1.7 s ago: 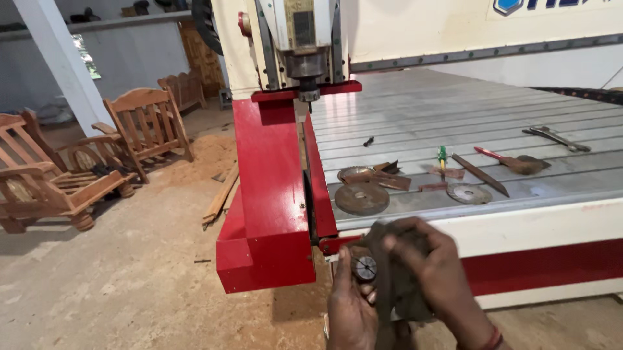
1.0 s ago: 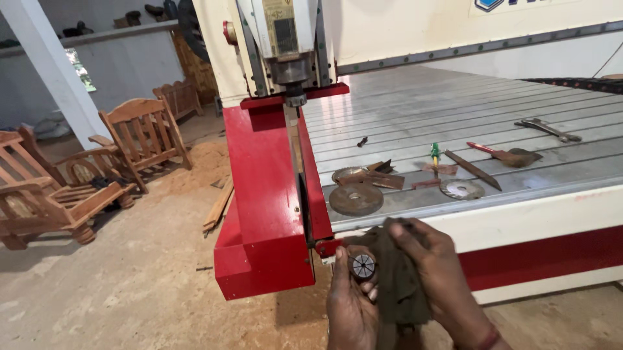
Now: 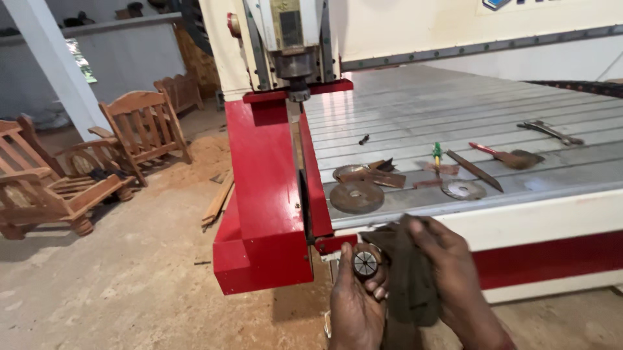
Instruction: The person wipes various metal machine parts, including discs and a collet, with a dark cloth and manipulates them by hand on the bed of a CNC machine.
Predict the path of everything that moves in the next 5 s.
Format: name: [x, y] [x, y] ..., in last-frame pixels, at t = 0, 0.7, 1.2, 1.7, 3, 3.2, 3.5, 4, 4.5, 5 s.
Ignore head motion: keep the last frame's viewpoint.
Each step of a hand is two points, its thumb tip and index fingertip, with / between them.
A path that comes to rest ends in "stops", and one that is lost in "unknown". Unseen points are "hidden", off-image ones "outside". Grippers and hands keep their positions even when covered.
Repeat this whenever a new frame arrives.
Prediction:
slotted metal collet: [365, 262] [368, 261] [370, 260] hidden [370, 250] [366, 249] [361, 248] hidden hidden hidden
dark olive cloth: [409, 275] [390, 285] [408, 280] [394, 281] [420, 265] [384, 267] [418, 264] [381, 242] [402, 261] [398, 276]
left hand: [340, 250]/[368, 249] [382, 259]/[386, 247] [388, 265]/[381, 243] [383, 263]/[376, 236] [379, 261]/[365, 235] [382, 258]/[370, 234] [359, 245]/[357, 232] [369, 257]/[369, 236] [366, 252]/[368, 251] [390, 301]/[388, 288]
right hand: [413, 223]/[399, 222] [397, 254]/[399, 246] [420, 232]/[408, 234] [382, 243]/[388, 227] [442, 214]/[417, 220] [370, 257]/[382, 232] [446, 213]/[422, 214] [374, 221]/[372, 220] [415, 216]/[395, 220] [403, 217]/[388, 232]

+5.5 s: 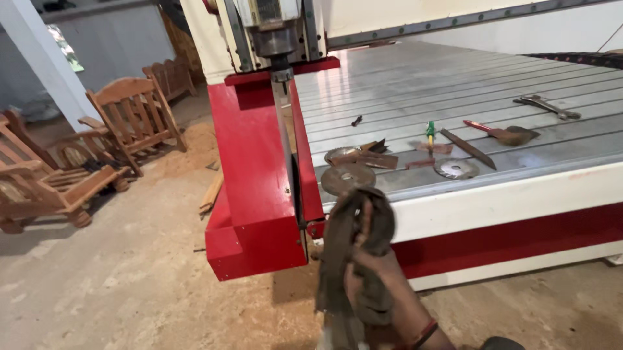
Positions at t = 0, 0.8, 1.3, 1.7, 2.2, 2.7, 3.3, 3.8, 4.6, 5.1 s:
slotted metal collet: hidden hidden hidden hidden hidden [338, 266] [372, 249] [370, 264] [334, 198] [337, 183]
dark olive cloth: [352, 253] [331, 262] [370, 269] [327, 263] [360, 242] [404, 238] [391, 242] [394, 245] [444, 196] [403, 136]
left hand: [354, 216]/[356, 203] [315, 248]/[334, 232] [375, 261]/[373, 255] [340, 251]/[340, 251] [368, 250]/[353, 221] [336, 249]/[339, 234] [376, 255]/[366, 234] [386, 272]/[373, 242] [349, 196]/[334, 198] [344, 179]/[339, 182]
right hand: [348, 248]/[351, 235] [363, 266]/[343, 212] [348, 192]/[348, 189] [355, 251]/[344, 231] [353, 229]/[351, 224] [429, 205]/[420, 201] [400, 202]/[389, 209] [405, 201]/[389, 213] [470, 148]/[443, 161] [416, 99]/[420, 108]

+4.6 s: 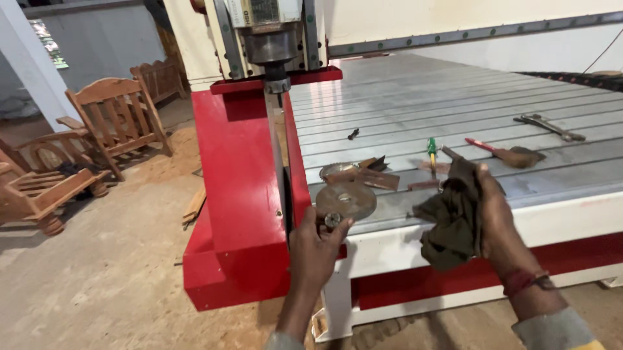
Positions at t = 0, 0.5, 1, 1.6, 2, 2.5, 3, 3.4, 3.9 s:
slotted metal collet: [332, 221] [335, 202] [329, 199] [323, 203] [328, 197] [328, 196] [331, 196] [328, 195] [322, 203]
dark olive cloth: [453, 219] [405, 149] [387, 150] [387, 150] [387, 150] [384, 147] [405, 141] [418, 139] [418, 139]
small reddish sandpaper piece: [436, 168] [436, 168] [436, 168] [436, 168] [436, 168] [436, 168] [429, 172] [424, 174] [418, 178]
left hand: [349, 220]/[333, 221] [343, 197]/[336, 200] [328, 191]/[327, 195] [329, 200]/[319, 200] [336, 193]/[322, 191] [338, 195]/[323, 191] [342, 198]/[326, 197] [336, 193]/[324, 187] [326, 202]/[318, 195]
right hand: [482, 166]/[451, 179] [420, 111]/[423, 119] [462, 154]/[467, 151] [533, 151]/[539, 150] [512, 149]/[514, 150] [387, 160]/[392, 149] [415, 138]/[421, 125] [413, 168]/[409, 162] [420, 174]/[421, 174]

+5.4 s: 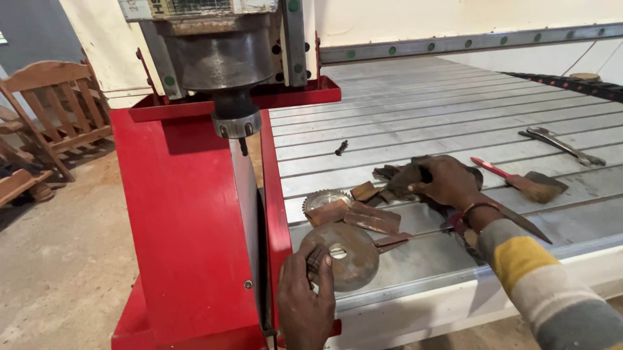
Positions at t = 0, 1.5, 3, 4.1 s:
slotted metal collet: [317, 259] [310, 255] outside outside
dark olive cloth: [414, 180] [503, 171] stops
small reddish sandpaper piece: hidden [380, 214] outside outside
long brown folded sandpaper: [373, 219] [422, 182] [449, 230] [449, 230]
left hand: [325, 258]/[314, 245] [317, 254]/[307, 244] outside outside
right hand: [415, 185]/[420, 160] [421, 196]/[433, 190] outside outside

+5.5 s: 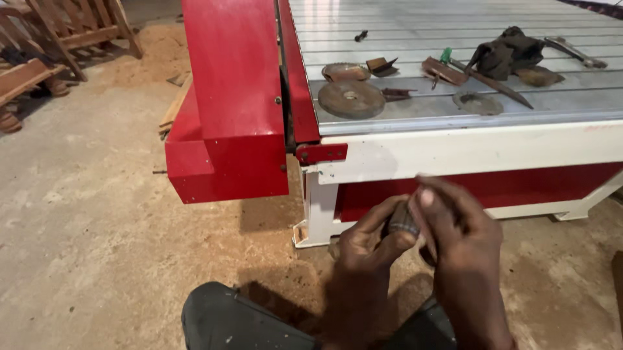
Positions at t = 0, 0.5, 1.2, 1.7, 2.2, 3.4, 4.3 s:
slotted metal collet: [404, 219] [399, 229] [393, 231] [386, 231] [337, 133] [367, 118] [352, 102]
small reddish sandpaper piece: [421, 219] [416, 236] [410, 233] [405, 215] [358, 116] [397, 110] [378, 107]
large rusty metal disc: [351, 98] [351, 98] [351, 98] [351, 98] [347, 112] [363, 78] [363, 78]
left hand: [419, 258]/[409, 215] [413, 241]/[415, 211] [400, 237]/[403, 216] [399, 235]/[385, 211] [346, 144]/[331, 117] [368, 125]/[370, 105] [357, 104]/[350, 97]
right hand: [427, 195]/[416, 186] [421, 218]/[414, 213] [416, 219]/[409, 215] [410, 199]/[405, 192] [350, 132]/[357, 96] [392, 119]/[391, 93] [377, 107]/[373, 91]

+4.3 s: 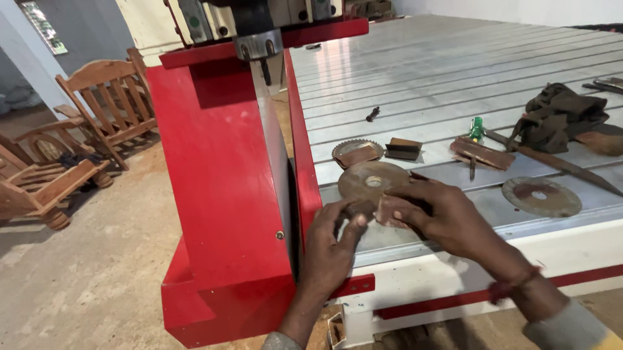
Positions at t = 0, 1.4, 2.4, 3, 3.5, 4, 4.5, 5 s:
slotted metal collet: [359, 209] [418, 195] [411, 192] [373, 220] [373, 220] [374, 220] stops
small reddish sandpaper piece: [393, 211] [373, 236] stops
left hand: [365, 216]/[356, 199] [389, 252]/[375, 224] [378, 260]/[364, 215] [382, 262]/[362, 206] [387, 264]/[364, 208] [389, 263]/[372, 204] stops
right hand: [392, 213]/[385, 188] [426, 182]/[404, 175] [423, 182]/[403, 192] [377, 227]/[357, 212] [374, 231]/[363, 209] [373, 231]/[366, 216] [369, 229]/[370, 212] [373, 227]/[373, 213]

